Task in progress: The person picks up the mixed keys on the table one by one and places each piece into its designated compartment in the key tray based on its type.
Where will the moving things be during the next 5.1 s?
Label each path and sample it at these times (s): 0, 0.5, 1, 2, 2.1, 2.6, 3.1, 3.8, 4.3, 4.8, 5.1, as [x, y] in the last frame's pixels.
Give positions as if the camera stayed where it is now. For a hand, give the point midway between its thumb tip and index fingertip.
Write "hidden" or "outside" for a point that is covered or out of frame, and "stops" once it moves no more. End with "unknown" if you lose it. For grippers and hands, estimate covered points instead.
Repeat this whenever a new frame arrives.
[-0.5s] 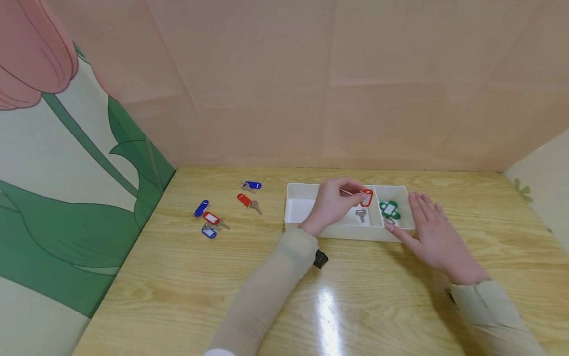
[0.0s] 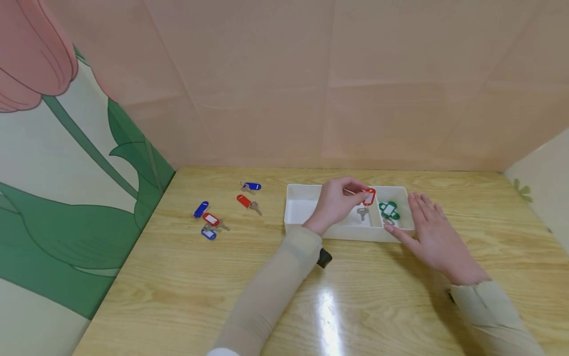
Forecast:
key with red tag: [366, 204] [353, 211] stops
left hand: [380, 192] [376, 183] [373, 182] [349, 178] [346, 178] [334, 178] [324, 176] [309, 177] [299, 178] [289, 178] [282, 179]

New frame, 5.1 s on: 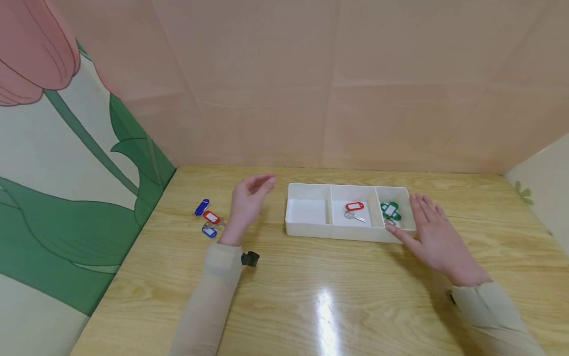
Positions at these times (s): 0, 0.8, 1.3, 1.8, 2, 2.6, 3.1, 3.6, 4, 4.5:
left hand: [284, 177] [273, 178] [266, 177] [261, 174] [260, 172] [257, 170] [259, 177] [258, 182] [259, 185] [260, 189]

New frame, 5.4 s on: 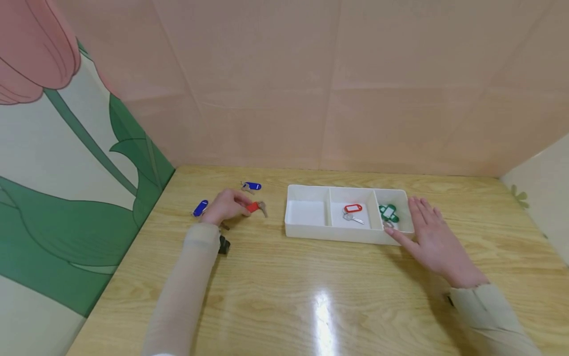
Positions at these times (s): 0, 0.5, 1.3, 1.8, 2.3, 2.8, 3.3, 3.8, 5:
key with red tag: [258, 207] [258, 206] [252, 203] [253, 203] [252, 198] [253, 195] [255, 193] [257, 190] [266, 186]
left hand: [262, 208] [263, 206] [263, 198] [263, 195] [261, 192] [262, 189] [262, 186] [264, 183] [274, 178]

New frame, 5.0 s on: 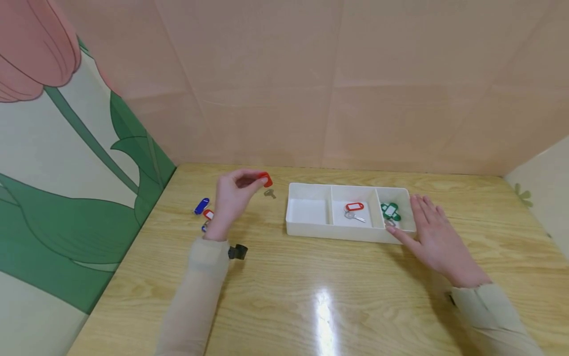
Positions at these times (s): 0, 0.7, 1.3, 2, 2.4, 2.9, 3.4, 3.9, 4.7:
key with red tag: [268, 185] [273, 186] [282, 185] [296, 184] [304, 185] [313, 186] [320, 191] [329, 195] [344, 193]
left hand: [275, 177] [281, 178] [291, 177] [305, 176] [313, 177] [323, 177] [331, 183] [339, 185] [356, 185]

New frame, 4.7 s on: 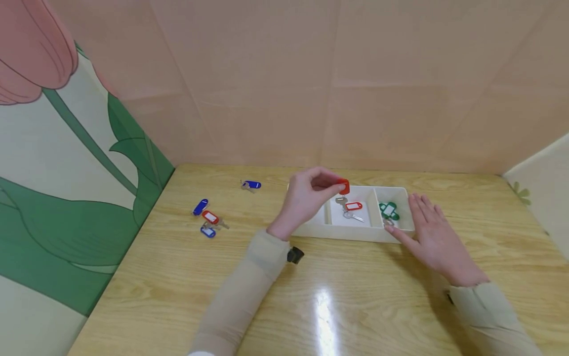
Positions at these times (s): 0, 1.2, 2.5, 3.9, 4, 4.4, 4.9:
key with red tag: [342, 193] [346, 203] [344, 211] stops
left hand: [354, 185] [358, 196] [355, 186] [338, 186] [336, 186] [329, 186] [320, 186]

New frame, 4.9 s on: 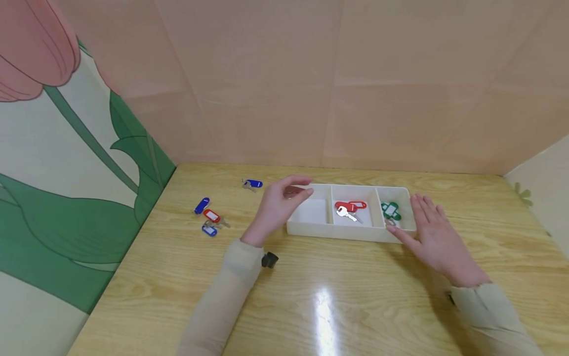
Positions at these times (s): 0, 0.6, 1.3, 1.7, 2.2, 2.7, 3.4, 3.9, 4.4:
left hand: [323, 186] [316, 189] [307, 192] [301, 192] [292, 192] [284, 195] [272, 196] [260, 196] [248, 195]

